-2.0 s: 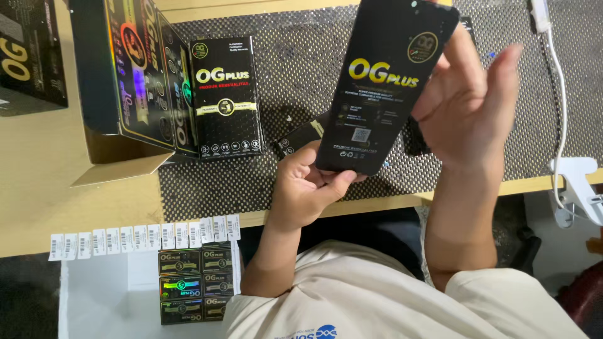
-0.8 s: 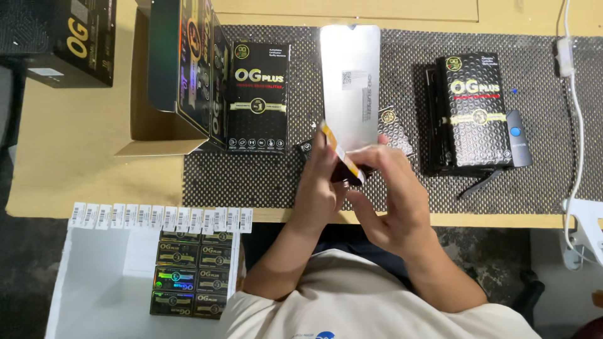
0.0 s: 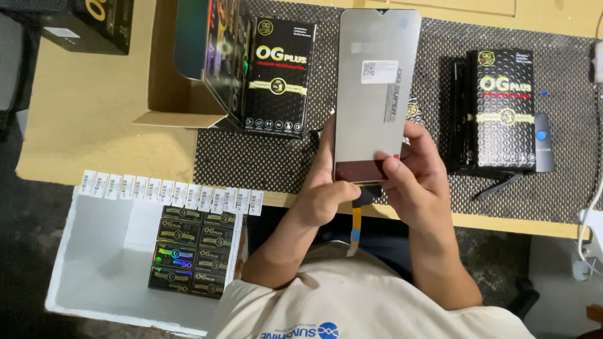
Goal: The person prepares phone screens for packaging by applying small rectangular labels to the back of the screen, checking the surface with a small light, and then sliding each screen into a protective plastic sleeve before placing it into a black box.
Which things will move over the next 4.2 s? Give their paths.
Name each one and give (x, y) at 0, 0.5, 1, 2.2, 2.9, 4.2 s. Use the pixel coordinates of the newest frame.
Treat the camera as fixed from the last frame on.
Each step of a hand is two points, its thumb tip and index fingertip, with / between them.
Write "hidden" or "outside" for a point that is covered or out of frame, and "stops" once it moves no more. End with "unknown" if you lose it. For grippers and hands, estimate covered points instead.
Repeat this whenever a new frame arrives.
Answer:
phone screen with printed film and flex cable: (375, 96) (324, 148) (291, 169) (416, 107) (409, 101) (404, 95)
small white barcode label: (88, 183) (88, 183) (87, 180) (354, 134) (369, 140) (401, 100)
left hand: (360, 189)/(346, 105) (158, 180)/(168, 184) (79, 181)/(88, 189) (345, 141)/(362, 109) (366, 137)/(364, 128) (402, 100)/(392, 101)
right hand: (395, 160)/(392, 123) (346, 200)/(348, 171) (315, 213)/(317, 193) (416, 159)/(426, 137) (416, 153)/(422, 132) (399, 147)/(407, 126)

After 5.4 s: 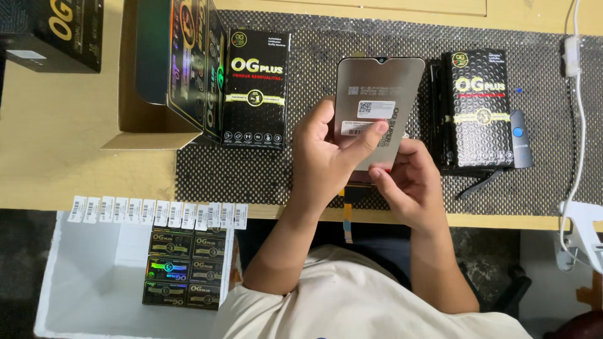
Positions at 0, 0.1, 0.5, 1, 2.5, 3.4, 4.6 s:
phone screen with printed film and flex cable: (378, 117) (379, 118) (400, 100) (381, 115) (374, 124) (379, 128) (512, 144)
small white barcode label: (358, 129) (360, 130) (388, 104) (370, 119) (365, 133) (371, 133) hidden
small black scanner with blue button: (521, 138) (521, 138) (521, 138) (521, 138) (466, 247) (561, 142) hidden
black OG Plus bubble sleeve: hidden hidden (315, 151) (315, 151) (315, 151) (315, 151) (352, 147)
left hand: (382, 126)/(362, 115) (385, 131)/(364, 115) (347, 197)/(351, 105) (385, 220)/(346, 115) (382, 213)/(348, 127) (381, 201)/(351, 130) (387, 181)/(375, 122)
right hand: (377, 170)/(385, 152) (378, 171)/(387, 151) (406, 158)/(414, 128) (381, 176)/(413, 118) (437, 243)/(474, 239) (549, 146)/(567, 123) (485, 176)/(489, 159)

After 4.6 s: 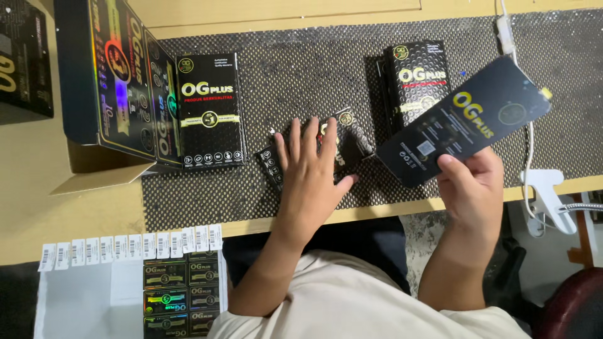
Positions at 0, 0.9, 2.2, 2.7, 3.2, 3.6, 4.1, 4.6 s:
phone screen with printed film and flex cable: (464, 122) (445, 105) hidden hidden hidden hidden hidden hidden
black OG Plus bubble sleeve: (318, 149) (348, 166) (377, 136) (438, 87) (416, 93) stops
black OG Plus bubble sleeve: (210, 109) (210, 109) (210, 109) (233, 119) (238, 125) (314, 159) (335, 174) (296, 151)
left hand: (356, 177)/(333, 121) (380, 192)/(356, 121) (321, 181)/(283, 116) (279, 151)/(255, 118) (272, 150)/(244, 124) (324, 191)/(301, 128) (319, 197)/(345, 154) (292, 183)/(298, 128)
right hand: (446, 157)/(447, 140) (414, 142)/(415, 129) (380, 170)/(379, 151) (441, 89)/(480, 55) (452, 91)/(476, 68) (397, 146)/(382, 145) (396, 174)/(376, 168) (497, 130)/(475, 117)

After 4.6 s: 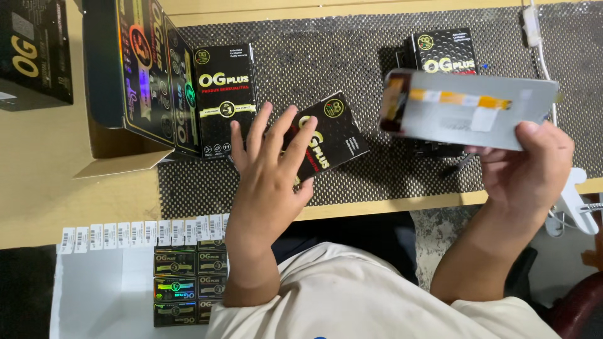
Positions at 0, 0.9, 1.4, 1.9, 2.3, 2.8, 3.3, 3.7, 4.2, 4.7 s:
phone screen with printed film and flex cable: (468, 110) (339, 127) (337, 107) (347, 82) (345, 83) (340, 85) (322, 89) (317, 82) (322, 85) (310, 73)
black OG Plus bubble sleeve: (311, 144) (295, 162) stops
left hand: (305, 176)/(314, 121) (339, 186)/(338, 129) (342, 160)/(330, 120) (347, 158)/(348, 105) (351, 155)/(344, 110) (349, 156)/(339, 110) (317, 140)/(330, 93) (320, 166)/(305, 84) (330, 158)/(310, 84) (320, 135)/(322, 77)
right hand: (519, 126)/(496, 113) (400, 126)/(404, 100) (371, 146)/(366, 139) (350, 153)/(355, 143) (356, 155)/(362, 136) (356, 153)/(361, 134) (395, 200)/(388, 188) (331, 193)/(329, 204) (341, 194)/(335, 200) (359, 237)/(356, 233)

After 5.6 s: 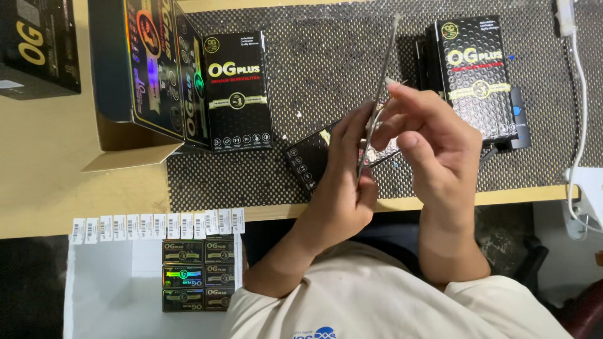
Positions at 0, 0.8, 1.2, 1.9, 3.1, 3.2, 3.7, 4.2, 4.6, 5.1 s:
phone screen with printed film and flex cable: (377, 104) (389, 127) (382, 95) (327, 77) (365, 81) (368, 84) (365, 95) (386, 104) (380, 102) (371, 93)
left hand: (361, 177)/(370, 108) (349, 202)/(346, 194) (369, 192)/(360, 168) (351, 146)/(327, 153) (350, 162)/(346, 132) (352, 163)/(351, 141) (353, 171)/(349, 140) (361, 188)/(354, 166) (355, 190)/(348, 158) (358, 186)/(347, 151)
right hand: (406, 135)/(393, 89) (458, 59)/(460, 55) (370, 157)/(375, 151) (333, 292)/(321, 290) (470, 121)/(480, 122) (464, 81)/(472, 71) (385, 187)/(356, 178) (451, 122)/(410, 98) (449, 116)/(409, 129) (360, 165)/(365, 140)

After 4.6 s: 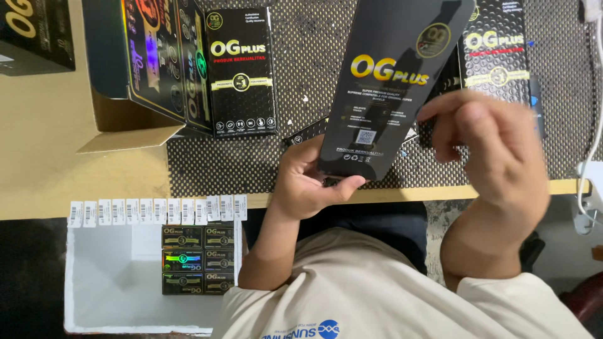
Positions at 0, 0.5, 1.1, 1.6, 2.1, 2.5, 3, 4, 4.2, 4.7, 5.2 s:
phone screen with printed film and flex cable: (393, 87) (384, 77) (386, 77) (395, 81) (407, 98) (411, 111) (407, 133) (413, 129) (406, 130) (403, 131) (401, 138)
left hand: (362, 179)/(357, 146) (366, 175)/(355, 139) (365, 167)/(356, 135) (369, 169)/(362, 140) (375, 178)/(372, 154) (374, 200)/(374, 141) (410, 137)/(395, 124) (413, 137)/(409, 86) (415, 124)/(404, 89) (383, 102)/(403, 91) (371, 93)/(390, 115)
right hand: (469, 102)/(422, 116) (368, 153)/(375, 127) (400, 125)/(374, 132) (407, 117)/(380, 121) (454, 72)/(425, 49) (443, 107)/(431, 90) (426, 141)/(420, 126) (442, 127)/(432, 117) (431, 126)/(422, 114) (429, 128)/(425, 88) (429, 131)/(420, 96)

